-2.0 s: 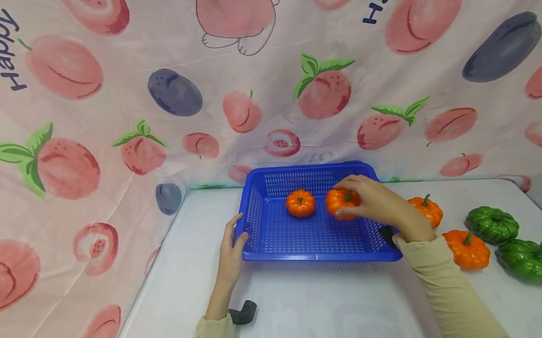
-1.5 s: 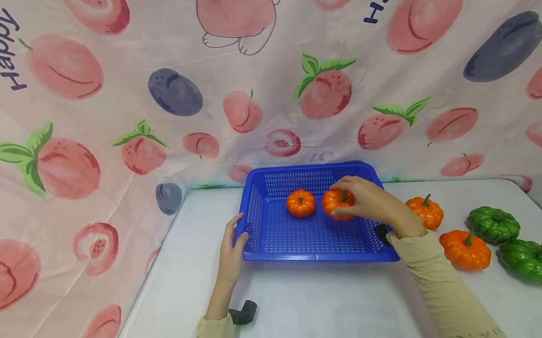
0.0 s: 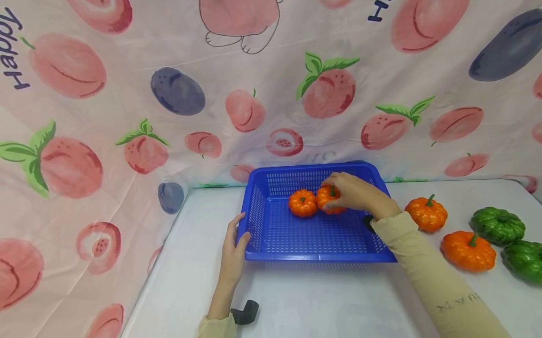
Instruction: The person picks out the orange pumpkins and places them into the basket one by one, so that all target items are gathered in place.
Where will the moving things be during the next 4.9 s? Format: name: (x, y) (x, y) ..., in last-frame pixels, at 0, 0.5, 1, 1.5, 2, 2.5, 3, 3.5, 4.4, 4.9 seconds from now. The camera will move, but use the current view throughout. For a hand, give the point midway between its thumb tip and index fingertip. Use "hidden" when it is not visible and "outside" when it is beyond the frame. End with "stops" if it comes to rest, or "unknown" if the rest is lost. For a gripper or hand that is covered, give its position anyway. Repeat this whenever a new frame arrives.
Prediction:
right hand: (324, 198) (322, 197) (322, 196) (322, 197) (322, 198) (321, 198) (322, 198) (324, 195) (335, 190) (342, 189)

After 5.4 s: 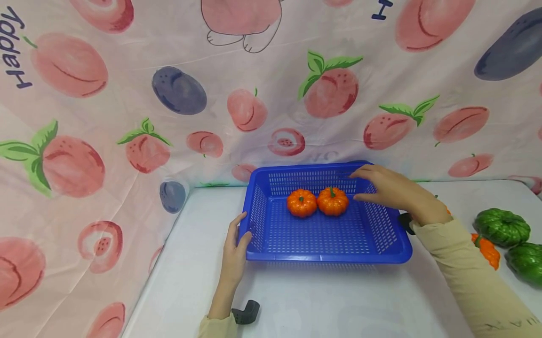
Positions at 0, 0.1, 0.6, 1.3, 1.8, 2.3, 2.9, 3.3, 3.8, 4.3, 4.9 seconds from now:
right hand: (353, 189) (354, 189) (362, 191) (374, 193) (381, 193) (386, 193) (394, 193) (400, 194) (407, 197) (412, 199) (418, 203)

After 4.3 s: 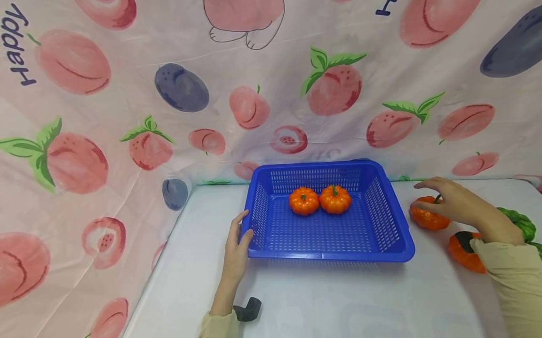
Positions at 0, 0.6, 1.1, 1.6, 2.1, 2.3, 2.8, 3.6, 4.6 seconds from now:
small orange pumpkin: (430, 213) (430, 213) (429, 213) (429, 214) (429, 214) (429, 213) (428, 209) (427, 201) (422, 193)
right hand: (415, 198) (421, 202) (419, 208) (417, 210) (418, 209) (418, 209) (416, 204) (416, 197) (410, 190)

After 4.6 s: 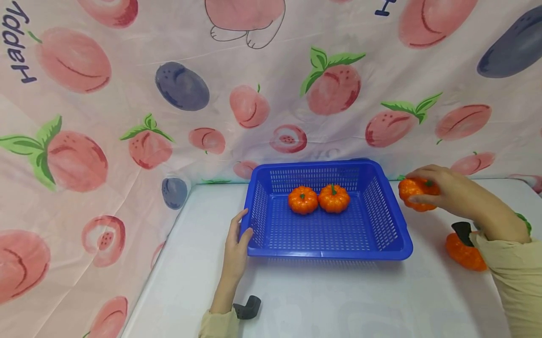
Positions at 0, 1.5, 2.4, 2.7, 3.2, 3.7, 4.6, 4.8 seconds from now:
small orange pumpkin: (420, 192) (404, 189) (389, 188) (383, 189) (369, 193) (359, 200) (346, 208) (343, 210)
right hand: (409, 189) (392, 186) (380, 185) (374, 186) (358, 193) (347, 199) (335, 207) (333, 208)

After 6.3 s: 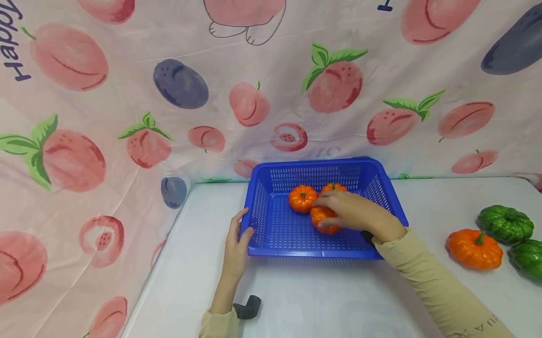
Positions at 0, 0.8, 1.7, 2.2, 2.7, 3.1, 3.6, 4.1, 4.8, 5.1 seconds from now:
small orange pumpkin: (327, 218) (322, 222) (319, 224) (319, 225) (318, 231) stops
right hand: (316, 217) (311, 219) (307, 220) (307, 221) (306, 221) (306, 220) (312, 218) (321, 216) (337, 214) (345, 214)

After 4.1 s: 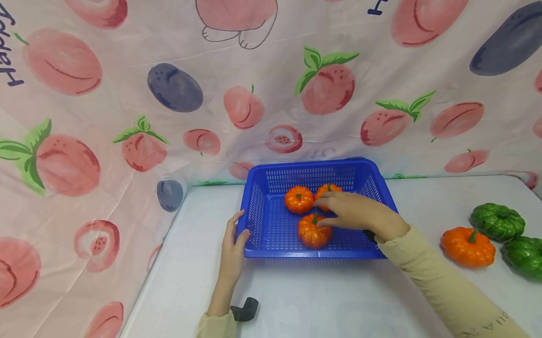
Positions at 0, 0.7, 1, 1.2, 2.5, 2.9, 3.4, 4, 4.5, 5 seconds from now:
right hand: (316, 216) (332, 215) (340, 214) (343, 213) (373, 212) (383, 213) (391, 216) (409, 218) (421, 222) (433, 229)

